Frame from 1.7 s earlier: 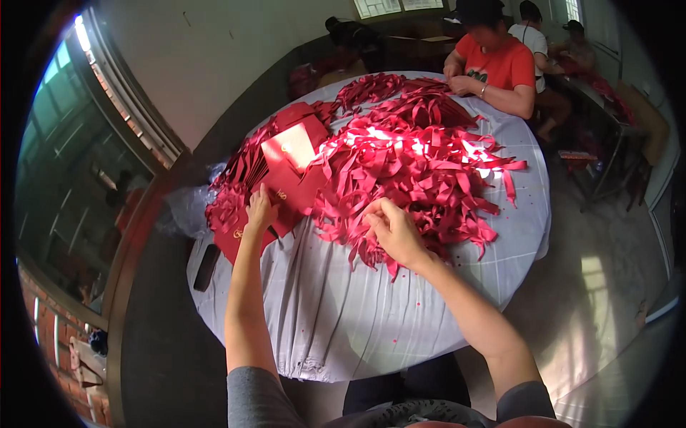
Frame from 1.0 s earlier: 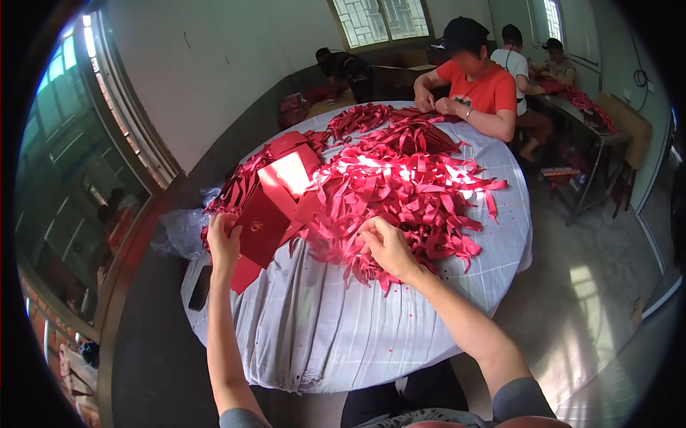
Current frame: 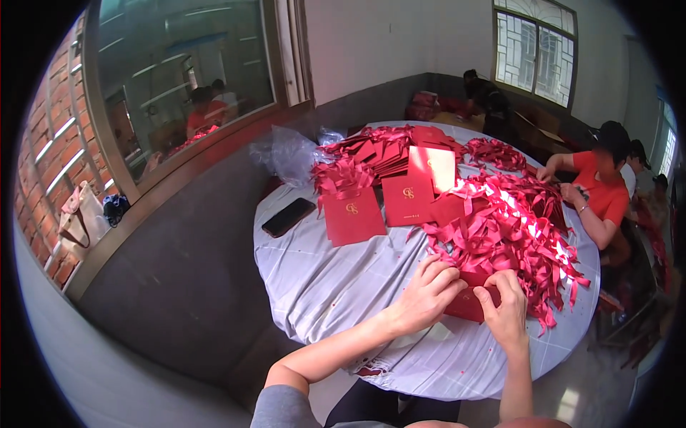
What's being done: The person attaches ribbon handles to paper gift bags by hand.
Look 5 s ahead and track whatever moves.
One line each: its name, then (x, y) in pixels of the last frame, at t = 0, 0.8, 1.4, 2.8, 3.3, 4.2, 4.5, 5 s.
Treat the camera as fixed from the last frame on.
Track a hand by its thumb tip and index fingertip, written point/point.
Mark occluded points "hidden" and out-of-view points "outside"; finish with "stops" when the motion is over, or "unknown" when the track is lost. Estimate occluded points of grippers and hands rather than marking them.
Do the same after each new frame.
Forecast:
red paper gift bag with gold logo: (467, 296) (476, 323) (487, 330) (456, 336) (455, 336) (478, 310) (480, 307) (467, 301)
red satin ribbon handle: hidden hidden hidden (458, 280) (474, 286) (547, 303) (544, 319) (485, 367)
left hand: (446, 294)/(461, 281) (451, 323)/(455, 316) (453, 335)/(465, 331) (436, 299)/(441, 297) (435, 308)/(441, 300) (455, 308)/(459, 300) (455, 301)/(468, 293) (448, 294)/(471, 268)
right hand: (477, 289)/(490, 286) (505, 316)/(503, 308) (504, 265)/(506, 263) (443, 304)/(443, 296) (507, 262)/(496, 264) (603, 298)/(593, 284) (623, 313)/(609, 301) (480, 304)/(478, 303)

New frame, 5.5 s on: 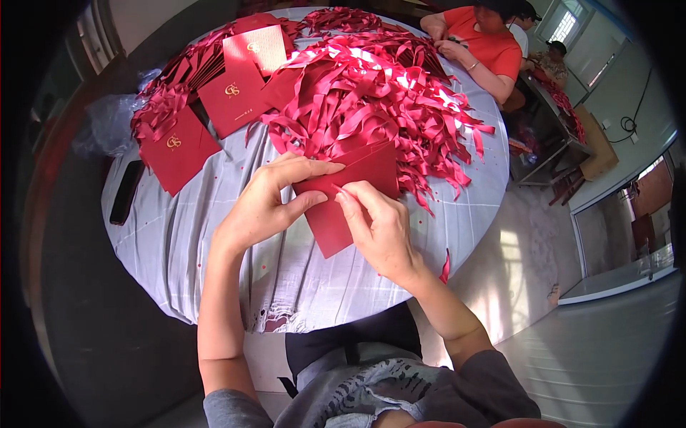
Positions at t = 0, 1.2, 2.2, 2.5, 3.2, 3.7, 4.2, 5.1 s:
red paper gift bag with gold logo: (345, 198) (359, 208) (370, 212) (366, 213) (366, 209) (372, 212) (377, 215) (368, 200)
red satin ribbon handle: (399, 248) (376, 191) (402, 213) (399, 215) (389, 223) (346, 210) (351, 211) (382, 215)
left hand: (323, 201)/(337, 168) (341, 207)/(360, 177) (342, 212)/(337, 193) (338, 216)/(332, 199) (332, 215)/(334, 201) (336, 216)/(350, 193) (340, 215)/(355, 194) (321, 188)/(335, 175)
right hand: (342, 198)/(346, 194) (363, 200)/(370, 178) (348, 187)/(344, 190) (331, 191)/(336, 186) (325, 165)/(328, 164) (291, 117)/(290, 128) (291, 107)/(292, 116) (437, 243)/(432, 237)

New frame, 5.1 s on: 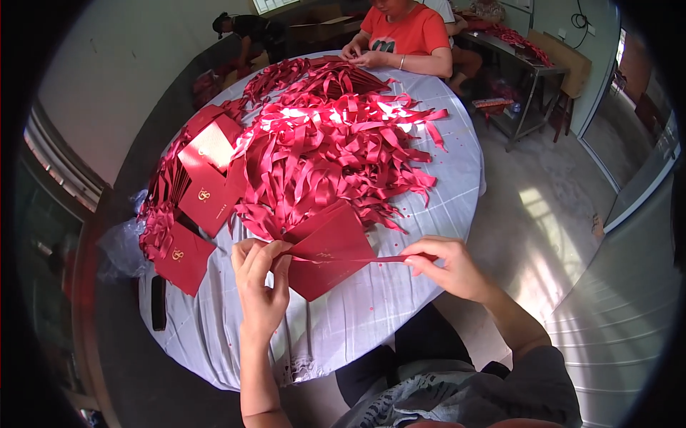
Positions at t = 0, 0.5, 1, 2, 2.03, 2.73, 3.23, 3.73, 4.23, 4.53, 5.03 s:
red paper gift bag with gold logo: (325, 254) (329, 257) (332, 256) (333, 263) (333, 262) (346, 256) (346, 266) (344, 268) (345, 263) (345, 263) (348, 257)
red satin ribbon handle: (343, 260) (359, 262) (361, 289) (352, 273) (352, 272) (353, 289) (361, 293) (361, 288) (357, 292) (356, 278) (344, 235)
left hand: (284, 259)/(286, 247) (286, 264)/(291, 253) (317, 250)/(309, 239) (323, 246)/(323, 233) (324, 246)/(324, 232) (333, 249)/(335, 234) (338, 258)/(331, 245) (339, 265)/(334, 257) stops
right hand: (411, 261)/(406, 257) (436, 257)/(433, 255) (385, 244)/(380, 244) (348, 246)/(353, 246) (347, 246)/(353, 245) (348, 241)/(356, 237) (349, 252)/(352, 238) (349, 243)/(356, 239) (349, 243)/(353, 239) (349, 243)/(352, 240) (328, 189)/(331, 184)

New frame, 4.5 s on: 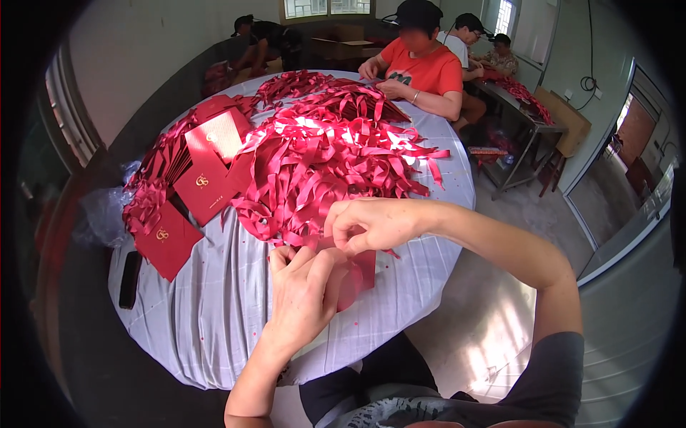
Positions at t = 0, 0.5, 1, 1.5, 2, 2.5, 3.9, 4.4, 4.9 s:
red paper gift bag with gold logo: (345, 272) (349, 267) (344, 276) (341, 272) (335, 270) (328, 289) (327, 308) (332, 309) (327, 321)
red satin ribbon handle: (352, 289) (348, 245) (344, 248) (344, 219) (348, 226) (334, 250) (325, 260) (321, 268) (311, 264)
left hand: (339, 271)/(341, 260) (338, 271)/(340, 262) (358, 289)/(340, 265) (348, 273)/(341, 266) (350, 273)/(345, 267) (258, 261)/(257, 261) (288, 257)/(286, 254) (296, 260)/(292, 258) (294, 264)/(285, 264)
right hand: (349, 255)/(352, 253) (341, 200)/(343, 196) (346, 252)/(328, 242) (336, 233)/(338, 231) (352, 241)/(344, 233) (338, 235)/(341, 234) (320, 254)/(329, 254) (323, 258)/(332, 256) (312, 265)/(314, 258)

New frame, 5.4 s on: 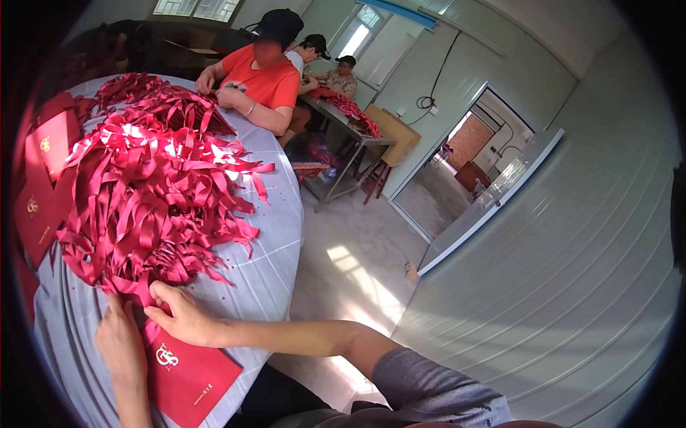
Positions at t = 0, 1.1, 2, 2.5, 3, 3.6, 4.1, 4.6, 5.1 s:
red paper gift bag with gold logo: (188, 372) (182, 355) (175, 373) (172, 372) (181, 364) (183, 358) (179, 360) (169, 352) (164, 366)
red satin ribbon handle: (141, 305) (144, 317) (137, 311) (133, 310) (147, 311) (145, 302) (143, 302) (144, 324) (139, 335)
left hand: (122, 304)/(115, 308) (126, 308)/(116, 305) (120, 304)/(109, 302) (117, 308)/(111, 307) (124, 309)/(119, 303) (122, 302)/(118, 294) (118, 299)/(113, 295) (116, 289)/(106, 288) (114, 303)/(103, 300)
right hand: (148, 309)/(156, 302) (146, 310)/(154, 303) (141, 309)/(150, 302) (138, 310)/(145, 302) (146, 306)/(157, 299) (147, 299)/(159, 294) (148, 296)/(155, 286) unknown

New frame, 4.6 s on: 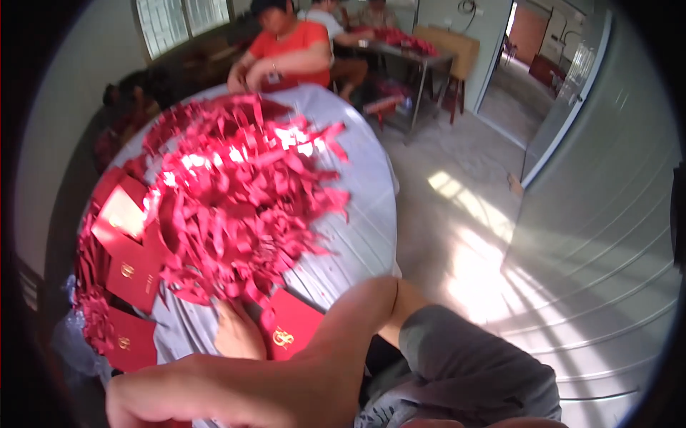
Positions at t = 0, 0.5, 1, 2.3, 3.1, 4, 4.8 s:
red paper gift bag with gold logo: (292, 334) (289, 346) (280, 339) (258, 350) (253, 375) (234, 331) (235, 323)
red satin ribbon handle: (266, 318) (263, 328) (256, 323) (214, 342) (200, 336) (194, 294) (196, 313)
left hand: (234, 300)/(225, 302) (235, 310)/(225, 312) (231, 303)/(225, 311) (168, 334)/(155, 323) (211, 355)/(219, 337) (173, 293)/(184, 296) (210, 329)/(201, 318)
right hand: outside outside outside (252, 320)/(259, 295) (259, 379)/(226, 346) (245, 296)/(240, 288) (239, 287)/(219, 277)

